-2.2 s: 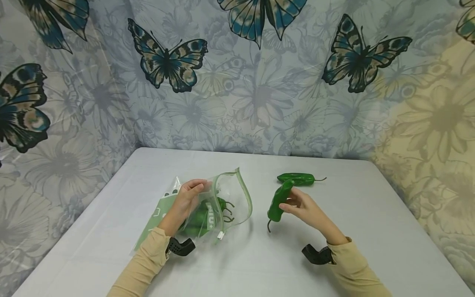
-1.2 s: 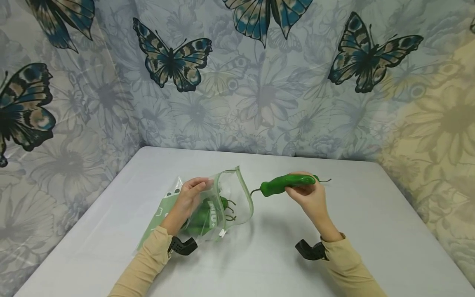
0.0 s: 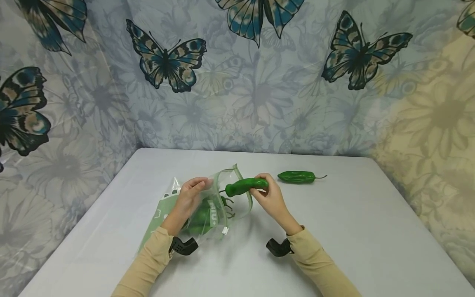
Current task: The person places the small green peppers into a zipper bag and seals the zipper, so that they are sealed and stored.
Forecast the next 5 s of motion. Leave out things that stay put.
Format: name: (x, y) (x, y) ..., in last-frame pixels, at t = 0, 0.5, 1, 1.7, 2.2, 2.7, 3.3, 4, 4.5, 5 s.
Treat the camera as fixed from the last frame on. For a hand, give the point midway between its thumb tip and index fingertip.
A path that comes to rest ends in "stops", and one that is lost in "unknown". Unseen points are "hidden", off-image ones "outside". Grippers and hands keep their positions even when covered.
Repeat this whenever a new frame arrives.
small green pepper: (245, 186) (242, 186) (236, 190) (231, 190) (221, 190) (213, 191) (209, 193) hidden hidden hidden
right hand: (258, 185) (260, 184) (256, 190) (252, 193) (239, 194) (234, 196) (233, 198) (231, 199) (265, 174) (277, 172)

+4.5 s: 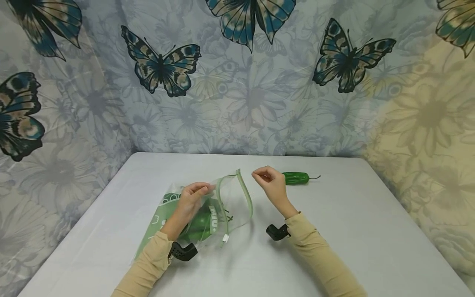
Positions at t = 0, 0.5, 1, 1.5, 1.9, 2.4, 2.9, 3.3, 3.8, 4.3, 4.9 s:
left hand: (215, 188) (214, 188) (213, 187) (210, 185) (206, 183) stops
right hand: (260, 175) (272, 173) (290, 170) (303, 172) (298, 175) (300, 177) (300, 179) (301, 182) (300, 179) (292, 177) (295, 177)

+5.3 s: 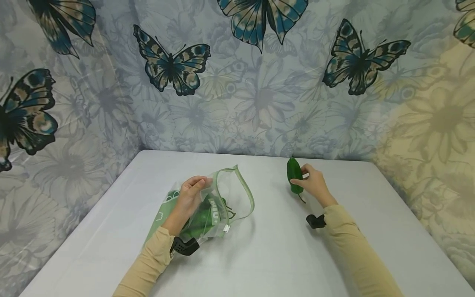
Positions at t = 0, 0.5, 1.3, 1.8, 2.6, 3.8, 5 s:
small green pepper: (295, 176) (300, 178) (301, 182) (298, 181) (291, 186) (254, 197) (239, 202)
right hand: (303, 178) (308, 179) (309, 182) (305, 182) (298, 188) (261, 195) (250, 201)

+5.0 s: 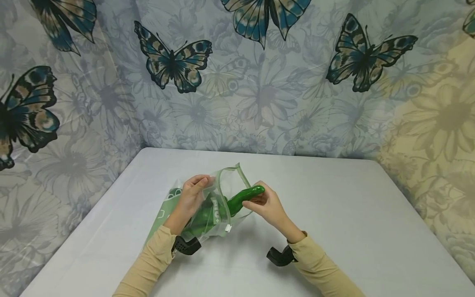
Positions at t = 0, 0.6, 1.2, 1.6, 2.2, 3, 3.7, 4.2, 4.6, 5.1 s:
clear zipper bag with green cartoon print: (201, 210) (201, 209) (200, 209) (197, 210) (198, 211) (197, 213) (198, 214) (202, 217) (205, 221) (207, 224)
small green pepper: (241, 200) (237, 206) (230, 208) (228, 206) (221, 214) (213, 218) (205, 220) hidden hidden hidden
left hand: (213, 179) (214, 179) (213, 179) (214, 177) (216, 178) (218, 179) (218, 179) (231, 187) (243, 197) (250, 203)
right hand: (252, 200) (248, 204) (249, 203) (249, 203) (241, 213) (243, 220) (232, 218) (242, 218) (259, 225) (267, 236)

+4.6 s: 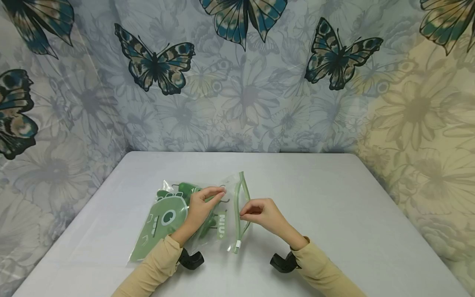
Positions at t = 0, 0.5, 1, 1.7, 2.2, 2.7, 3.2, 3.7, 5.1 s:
left hand: (230, 193) (237, 199) (247, 223) (251, 244) (251, 253) (256, 250) (259, 250) (257, 250) (261, 253)
right hand: (247, 218) (254, 229) (259, 228) (261, 235) (260, 242) (259, 254) (261, 260) (261, 255) (259, 225)

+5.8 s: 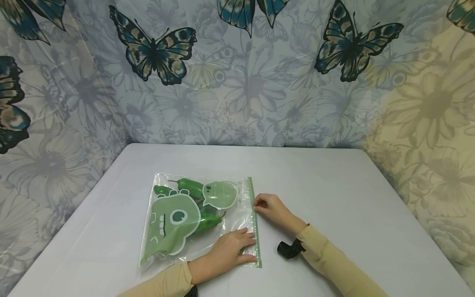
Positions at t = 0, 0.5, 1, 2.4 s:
right hand: (261, 209) (260, 202) (260, 194) (262, 184)

